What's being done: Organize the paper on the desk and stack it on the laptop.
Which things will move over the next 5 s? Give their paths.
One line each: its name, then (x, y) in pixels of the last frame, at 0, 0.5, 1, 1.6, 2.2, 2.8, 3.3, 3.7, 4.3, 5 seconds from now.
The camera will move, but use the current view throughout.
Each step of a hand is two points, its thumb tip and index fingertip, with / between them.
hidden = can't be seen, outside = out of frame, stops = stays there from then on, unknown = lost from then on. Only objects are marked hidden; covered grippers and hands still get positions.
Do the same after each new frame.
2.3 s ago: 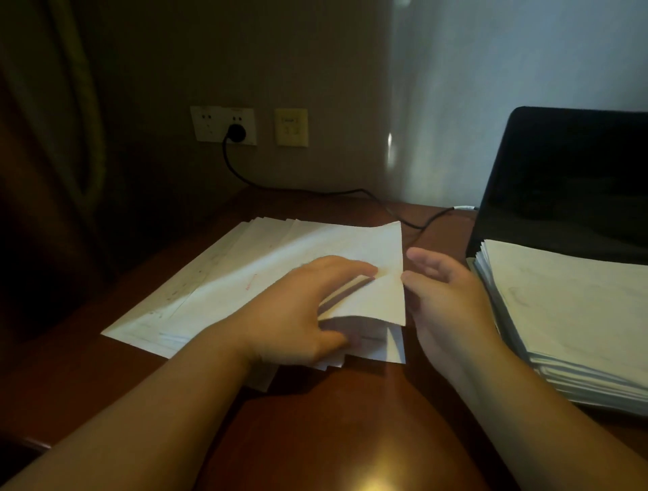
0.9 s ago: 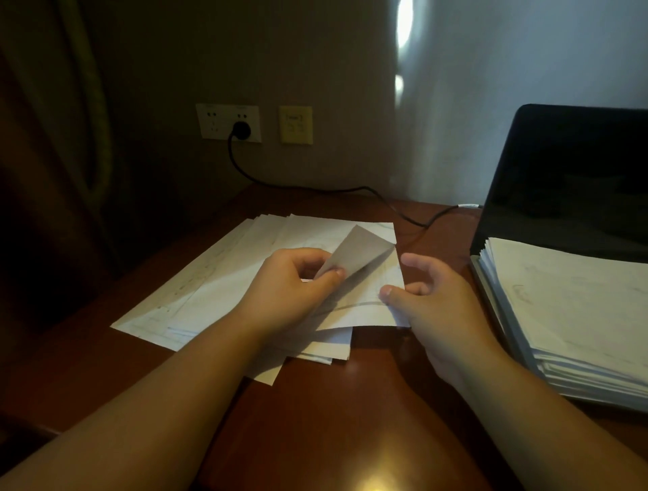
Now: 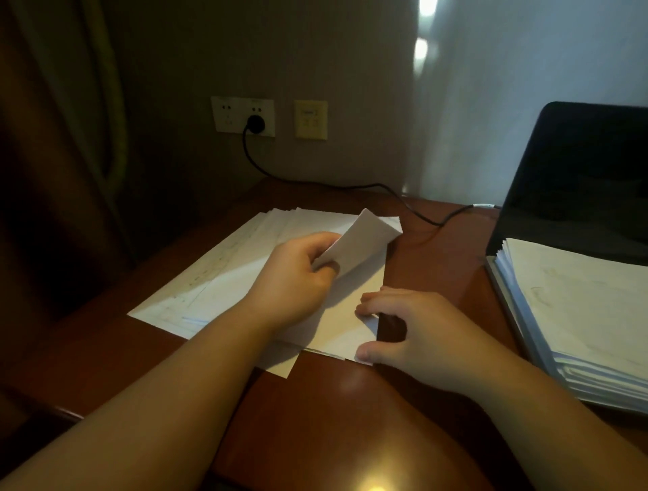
sheaf of papers with a gray diagram: (319, 253) (320, 258) (337, 260) (338, 242) (344, 249) (345, 259) (363, 270) (375, 292) (405, 204) (440, 196)
left hand: (342, 263)/(359, 238) (347, 271)/(371, 261) (365, 271)/(382, 264) (331, 237)/(339, 212) (341, 247)/(349, 225) (350, 258)/(367, 246) (368, 291)/(388, 281) (383, 278)/(391, 274) (331, 216)/(299, 169) (378, 199)/(363, 140)
right hand: (352, 349)/(350, 299) (352, 309)/(359, 311) (391, 284)/(393, 258) (347, 314)/(357, 248) (348, 347)/(344, 298) (361, 296)/(360, 300) (454, 241)/(447, 250) (431, 286)/(429, 266) (462, 244)/(476, 222) (513, 217)/(558, 158)

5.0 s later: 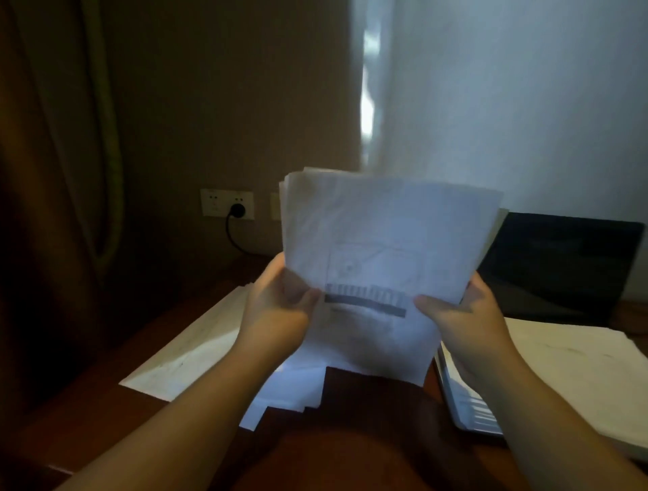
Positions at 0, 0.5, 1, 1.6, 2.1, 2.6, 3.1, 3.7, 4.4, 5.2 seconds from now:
sheaf of papers with a gray diagram: (375, 275) (366, 296) (399, 293) (545, 316) (547, 343) (533, 351) stops
sheaf of papers with a blank top sheet: (223, 349) (223, 349) (223, 349) (223, 349) (223, 349) (223, 349) (223, 349) (223, 349) (223, 349) (233, 335)
left hand: (322, 284)/(309, 246) (313, 311)/(306, 291) (340, 292)/(331, 265) (495, 352)/(502, 359) (481, 370)/(462, 328) (469, 372)/(451, 337) (444, 350)/(435, 329) (302, 325)/(294, 293) (285, 323)/(295, 319) (300, 327)/(307, 327)
right hand: (411, 294)/(430, 257) (415, 303)/(410, 288) (470, 324)/(460, 301) (620, 393)/(640, 369) (595, 389)/(628, 380) (601, 406)/(606, 400) (546, 382)/(567, 364) (343, 348)/(363, 300) (298, 384)/(293, 360) (296, 400)/(294, 359)

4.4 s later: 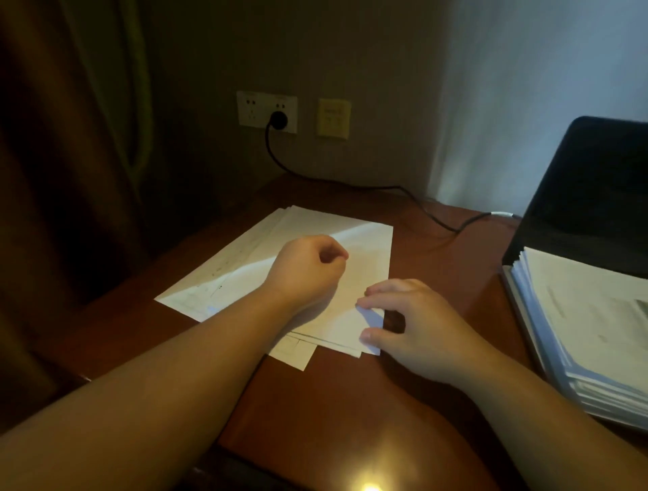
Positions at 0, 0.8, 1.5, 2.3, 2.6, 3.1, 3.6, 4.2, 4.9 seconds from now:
sheaf of papers with a blank top sheet: (304, 268) (304, 269) (318, 257) (321, 254) (328, 255) (330, 257) (325, 251) stops
left hand: (339, 254)/(351, 250) (359, 261)/(367, 261) (374, 296)/(391, 268) (360, 267)/(374, 255) (362, 275)/(380, 259) (364, 295)/(388, 265) (348, 257)/(363, 233) (372, 266)/(382, 261) (353, 262)/(368, 245)
right hand: (356, 325)/(349, 297) (354, 343)/(350, 296) (385, 274)/(393, 254) (361, 324)/(364, 294) (359, 310)/(364, 305) (393, 271)/(400, 259) (363, 326)/(363, 275) (367, 291)/(371, 277) (367, 330)/(364, 292)

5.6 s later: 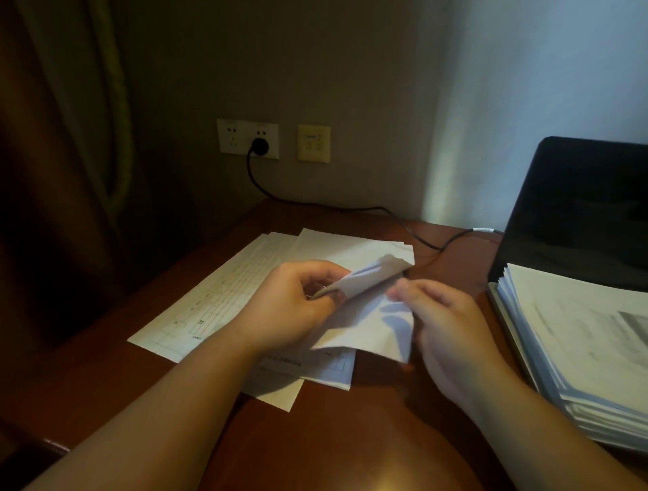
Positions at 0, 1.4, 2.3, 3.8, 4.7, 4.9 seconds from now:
sheaf of papers with a blank top sheet: (334, 283) (418, 179) (465, 225) outside (583, 322) (583, 322)
left hand: (345, 291)/(363, 280) (332, 197)/(319, 167) (365, 262)/(374, 248) (601, 359)/outside (531, 323)/(548, 328) (456, 295)/(459, 290)
right hand: (391, 285)/(382, 295) (485, 250)/(493, 209) (538, 269)/(533, 251) outside outside (549, 330)/(537, 324)

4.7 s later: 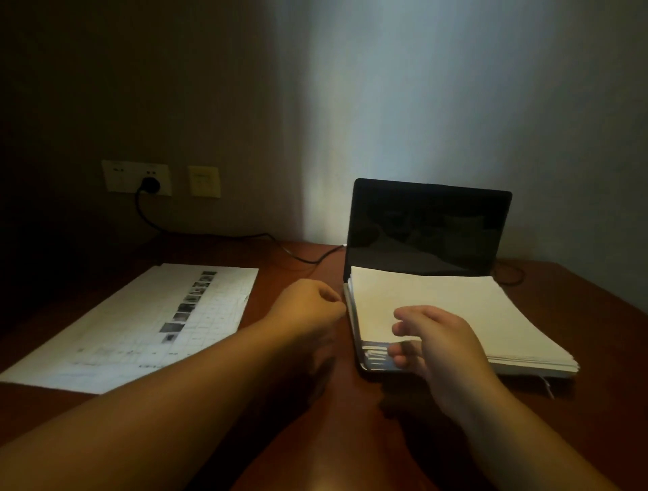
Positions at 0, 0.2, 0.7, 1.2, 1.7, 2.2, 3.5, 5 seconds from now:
sheaf of papers with a photo table: (152, 319) (152, 319) (152, 319) (152, 319) (156, 326) (161, 319) (159, 319) (185, 311)
left hand: (339, 301)/(347, 303) (292, 290)/(296, 286) (187, 290)/(185, 265) (190, 301)/(199, 292) (195, 304)/(205, 296) (219, 323)/(221, 305) (200, 307)/(205, 299) (195, 304)/(196, 276)
right hand: (396, 308)/(391, 313) (334, 301)/(326, 298) (222, 314)/(226, 267) (194, 352)/(192, 320) (192, 345)/(197, 339) (203, 320)/(203, 320) (191, 350)/(200, 348) (199, 351)/(207, 342)

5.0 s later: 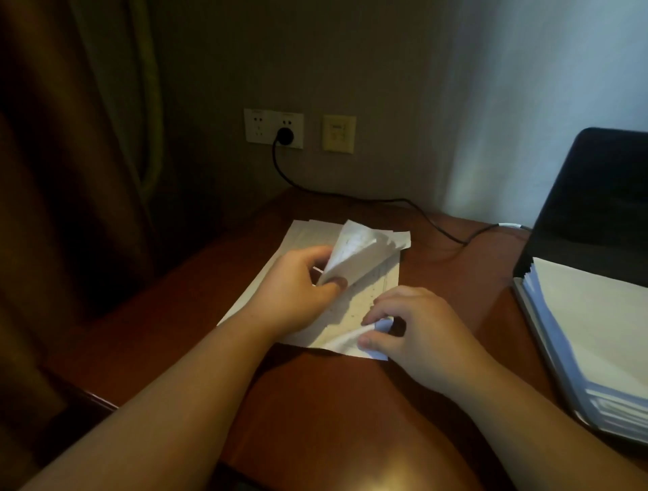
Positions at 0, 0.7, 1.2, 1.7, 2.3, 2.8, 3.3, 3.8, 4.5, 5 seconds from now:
sheaf of papers with a photo table: (324, 278) (349, 285) (367, 297) (398, 241) (470, 218) (547, 216) outside outside outside outside
thick stack of white paper: (607, 395) (607, 395) (607, 395) (607, 395) (607, 395) (607, 395) (607, 395) (607, 395) outside outside
left hand: (349, 278)/(351, 244) (366, 296)/(381, 289) (353, 271)/(358, 261) (342, 237)/(328, 225) (379, 263)/(377, 227) (413, 219)/(419, 171) (586, 261)/(540, 228) (618, 323)/(637, 355) (593, 350)/(599, 335) (571, 353)/(568, 342)
right hand: (353, 335)/(359, 325) (402, 267)/(406, 260) (417, 303)/(443, 258) (454, 258)/(438, 211) (512, 275)/(515, 226) (582, 287)/(582, 252) outside outside outside outside

